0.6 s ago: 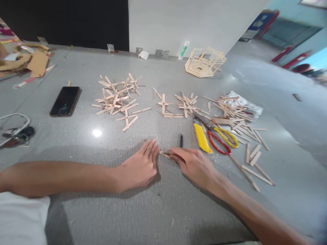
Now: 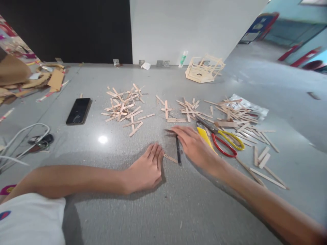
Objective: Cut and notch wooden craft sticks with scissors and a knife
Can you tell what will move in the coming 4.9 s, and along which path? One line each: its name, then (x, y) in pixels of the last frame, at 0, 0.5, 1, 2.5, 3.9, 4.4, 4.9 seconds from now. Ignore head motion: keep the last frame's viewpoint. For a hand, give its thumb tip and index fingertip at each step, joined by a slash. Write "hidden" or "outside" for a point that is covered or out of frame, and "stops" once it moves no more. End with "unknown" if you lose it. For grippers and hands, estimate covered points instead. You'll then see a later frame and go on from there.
yellow utility knife: (204, 135) (202, 137) (191, 147) (189, 158) (191, 156) (193, 158) (194, 159)
marked wooden craft stick: (167, 157) (173, 161) (167, 158) (165, 155) stops
thin brown pen: (176, 133) (168, 122) stops
black pen-shaped tool: (178, 150) (168, 148) (185, 137) (192, 135) stops
right hand: (186, 136)/(174, 129) (193, 137)/(199, 142) (184, 146)/(186, 151) (179, 154)/(184, 160) (182, 154)/(183, 158) stops

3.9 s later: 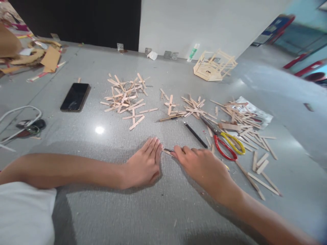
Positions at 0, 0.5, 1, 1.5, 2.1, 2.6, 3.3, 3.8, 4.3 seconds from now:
yellow utility knife: (193, 157) (195, 159) (196, 159) (197, 159) (194, 157) (195, 158) (200, 162) (199, 161) (192, 150)
right hand: (182, 153)/(182, 157) (180, 152)/(181, 157) (182, 151)/(183, 159) (182, 153)/(183, 159) (175, 151)/(184, 156) (175, 153)/(183, 158) (187, 153)/(182, 160) (179, 153)/(181, 160) (172, 149)/(180, 154)

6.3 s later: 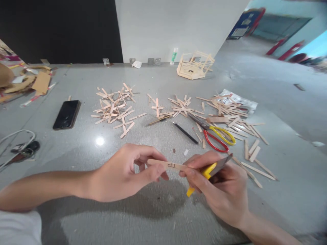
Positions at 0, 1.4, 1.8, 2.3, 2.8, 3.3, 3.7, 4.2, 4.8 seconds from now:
yellow utility knife: (207, 174) (182, 165) (189, 162) (188, 166) (189, 163) (188, 161) (188, 161) (184, 152) (182, 153)
marked wooden craft stick: (170, 165) (154, 150) (155, 150) (154, 147) (153, 146) (153, 147) (154, 148) (159, 146) (159, 147)
left hand: (167, 169)/(169, 172) (153, 150)/(151, 159) (154, 149)/(150, 159) (151, 147)/(147, 158) (151, 147)/(147, 157) (151, 147)/(147, 158) (151, 147)/(146, 159) (150, 155)/(155, 153) (151, 151)/(155, 155)
right hand: (184, 168)/(188, 172) (174, 159)/(165, 151) (171, 155)/(169, 157) (171, 154)/(168, 156) (171, 153)/(168, 155) (170, 153)/(166, 154) (169, 152)/(167, 155) (169, 150)/(167, 146) (167, 154)/(167, 147)

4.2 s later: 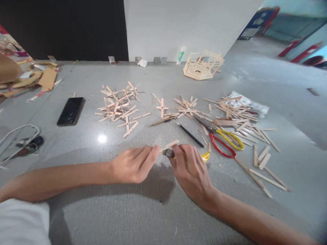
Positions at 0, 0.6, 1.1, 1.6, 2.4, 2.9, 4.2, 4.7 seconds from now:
yellow utility knife: (189, 156) (187, 156) (185, 160) (185, 163) (186, 165) (186, 163) (189, 167) (188, 157)
marked wooden craft stick: (163, 148) (164, 149) (157, 150) (156, 151) (156, 151) (156, 152) (157, 151) (162, 149)
left hand: (154, 156)/(159, 155) (155, 152)/(159, 157) (154, 148)/(147, 158) (154, 149)/(146, 159) (154, 149)/(146, 159) (155, 149)/(146, 159) (155, 149)/(147, 159) (155, 154)/(157, 155)
right hand: (173, 153)/(171, 148) (171, 156)/(171, 149) (173, 154)/(170, 155) (174, 155)/(170, 159) (175, 156)/(170, 160) (177, 158)/(169, 158) (174, 157)/(170, 160) (169, 154)/(173, 153)

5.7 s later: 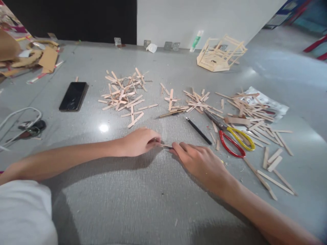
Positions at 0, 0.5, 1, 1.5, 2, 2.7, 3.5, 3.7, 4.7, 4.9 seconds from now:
yellow utility knife: (194, 154) (195, 151) (195, 151) (193, 149) (193, 152) (199, 158) (200, 153) (201, 166) (191, 151) (198, 144)
marked wooden craft stick: (162, 144) (163, 143) (159, 145) (159, 144) (159, 144) (159, 143) (161, 144) (161, 147) (160, 149) (160, 153)
left hand: (161, 143)/(156, 149) (161, 142)/(157, 146) (153, 154)/(153, 145) (150, 160)/(158, 146) (159, 164)/(158, 145) (158, 167)/(158, 147) (160, 165)/(161, 147) (159, 166)/(161, 147) (147, 148)/(152, 149) (148, 149)/(155, 147)
right hand: (177, 149)/(177, 152) (178, 146)/(178, 149) (177, 147)/(177, 150) (176, 148)/(173, 150) (178, 150)/(173, 153) (180, 152)/(175, 157) (177, 151)/(173, 157) (177, 151)/(173, 158) (173, 146)/(173, 151) (183, 141)/(174, 136)

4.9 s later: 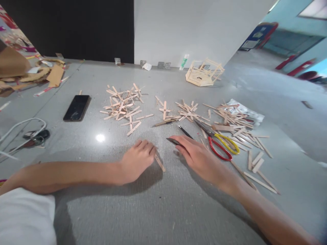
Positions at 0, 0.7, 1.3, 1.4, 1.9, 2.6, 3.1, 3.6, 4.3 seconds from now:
yellow utility knife: (189, 149) (189, 153) (190, 142) (191, 141) (194, 159) (190, 168) (189, 168) (189, 168) (187, 171)
marked wooden craft stick: (157, 159) (157, 158) (155, 152) (155, 156) (167, 140) (174, 150) (172, 150) (178, 163) (179, 166)
left hand: (145, 155)/(152, 154) (161, 179)/(162, 163) (147, 155)/(150, 156) (142, 155)/(147, 158) (169, 148)/(168, 158) (170, 157)/(171, 170) (171, 157)/(171, 170) (177, 167)/(169, 186) (180, 170)/(167, 187)
right hand: (176, 146)/(169, 143) (177, 151)/(179, 155) (185, 146)/(182, 132) (186, 145)/(184, 130) (187, 166)/(184, 158) (184, 172)/(180, 161) (183, 170)/(178, 160) (191, 173)/(177, 154) (190, 175)/(172, 164)

